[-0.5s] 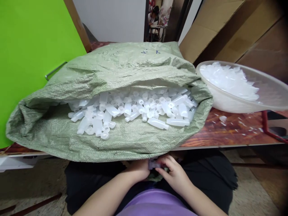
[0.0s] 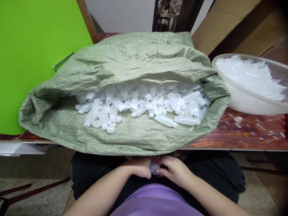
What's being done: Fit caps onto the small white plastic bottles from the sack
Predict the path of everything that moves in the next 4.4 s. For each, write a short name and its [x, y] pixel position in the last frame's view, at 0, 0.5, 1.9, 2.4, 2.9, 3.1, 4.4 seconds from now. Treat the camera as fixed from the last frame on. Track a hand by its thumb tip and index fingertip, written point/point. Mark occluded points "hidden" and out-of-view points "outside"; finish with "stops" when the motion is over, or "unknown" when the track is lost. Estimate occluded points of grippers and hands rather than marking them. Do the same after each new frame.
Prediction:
small white plastic bottle: [165, 121] [165, 121] [165, 121] [165, 121] [165, 121] [165, 121] [155, 174]
right hand: [158, 170]/[156, 167] [159, 165]/[159, 167] [154, 163]/[151, 159] [179, 160]/[175, 152] [178, 112]/[182, 111] [180, 111]/[184, 109] [168, 188]/[156, 176]

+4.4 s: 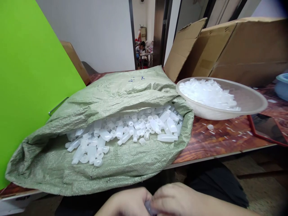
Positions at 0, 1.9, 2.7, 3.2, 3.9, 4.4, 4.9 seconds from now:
small white plastic bottle: [105, 135] [105, 135] [116, 143] [124, 148] [140, 203] [147, 203] [147, 201]
small white plastic bottle: [125, 138] [125, 138] [128, 138] [132, 151] [128, 155] stops
small white plastic cap: [142, 141] [142, 141] [148, 149] [146, 149] [151, 202] [162, 201] [161, 204]
left hand: outside [152, 210]/[153, 192] [119, 145]/[121, 141] [126, 155]/[124, 151] [144, 192]/[145, 204] [154, 210]/[154, 201] unknown
right hand: outside/[147, 209] [152, 171]/[150, 174] [148, 150]/[145, 144] [146, 153]/[142, 147] [163, 213]/[148, 209] [164, 203]/[160, 198] [160, 200]/[163, 203]

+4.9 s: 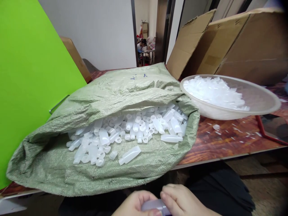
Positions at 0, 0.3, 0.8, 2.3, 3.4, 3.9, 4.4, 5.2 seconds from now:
small white plastic bottle: [130, 155] [130, 155] [130, 155] [152, 208] outside [152, 204] hidden hidden
small white plastic cap: [166, 208] [161, 203] hidden hidden hidden hidden hidden hidden
small white plastic cap: hidden hidden hidden [164, 206] outside [160, 201] hidden hidden
small white plastic cap: hidden hidden hidden [151, 138] [151, 138] [151, 138] [151, 138] [151, 154]
right hand: [165, 203]/[167, 206] [160, 205]/[168, 207] [165, 195]/[163, 195] [161, 214]/[159, 207] [161, 210]/outside [157, 188]/[161, 204] [163, 215]/outside [152, 158]/[151, 151]

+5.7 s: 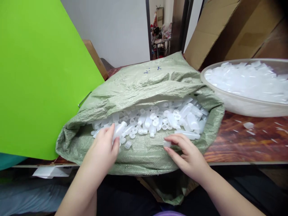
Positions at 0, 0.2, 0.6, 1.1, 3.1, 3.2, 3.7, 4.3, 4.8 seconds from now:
small white plastic bottle: [119, 131] [149, 174] [163, 196] [159, 200] hidden hidden hidden hidden hidden
small white plastic cap: [167, 144] [165, 161] [182, 186] [174, 199] hidden hidden hidden hidden hidden
small white plastic cap: [128, 145] [128, 145] [128, 145] [128, 145] [128, 145] [128, 145] [129, 146] [134, 148] [143, 152]
left hand: [117, 136]/[114, 125] [144, 192]/[151, 165] [158, 201]/[170, 204] [162, 184]/outside unknown
right hand: [168, 149]/[165, 141] [167, 166]/[163, 154] [184, 197]/[180, 184] [186, 209]/[176, 206] [159, 187]/[156, 192] [146, 158]/[141, 159] [130, 151]/[132, 145] [134, 152]/[136, 149] [145, 157]/[144, 152]

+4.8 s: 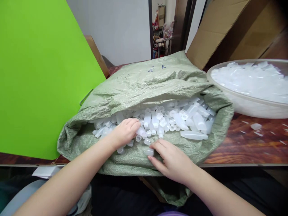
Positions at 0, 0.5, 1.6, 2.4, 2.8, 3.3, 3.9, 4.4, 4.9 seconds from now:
small white plastic bottle: hidden [139, 134] [171, 187] [175, 192] [173, 190] [167, 188] hidden hidden hidden
small white plastic bottle: hidden hidden [161, 200] [168, 184] [165, 183] [162, 184] [172, 192] [167, 194] [176, 200]
small white plastic cap: [150, 152] [151, 150] [184, 191] [183, 191] [181, 191] [172, 188] hidden hidden hidden
small white plastic cap: hidden hidden [148, 140] [148, 140] [148, 140] [148, 140] [147, 140] [176, 182] [186, 202]
left hand: [135, 130]/[140, 125] [130, 132]/[145, 131] [174, 199]/[173, 179] [181, 208]/[175, 193] [177, 202]/[172, 189] [170, 195]/[169, 188] [172, 195]/[173, 185] [176, 206]/[174, 200] [184, 208]/outside
right hand: [151, 157]/[150, 152] [153, 156]/[151, 149] [193, 200]/[180, 190] [182, 190]/[181, 191] [180, 188]/[179, 191] [170, 182]/[171, 190] [150, 146]/[151, 141] [181, 190]/[170, 174] [187, 201]/[189, 206]

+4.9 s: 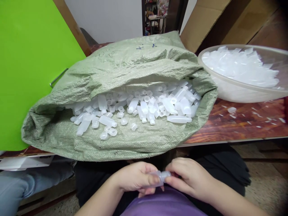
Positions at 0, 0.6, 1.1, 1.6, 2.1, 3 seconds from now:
small white plastic bottle: [108, 121] [108, 121] [108, 121] [108, 121] [108, 121] [103, 142]
small white plastic cap: [166, 176] [163, 173] [160, 173] hidden hidden hidden
small white plastic cap: [134, 127] [134, 127] [134, 127] [134, 127] [134, 127] [120, 127]
left hand: [163, 183]/[160, 189] [161, 189]/[152, 180] unknown
right hand: [167, 176]/[168, 180] [164, 165]/[162, 172] [154, 176]/[161, 172] [161, 152]/[158, 150] [140, 127]/[133, 126] [120, 130]/[121, 128]

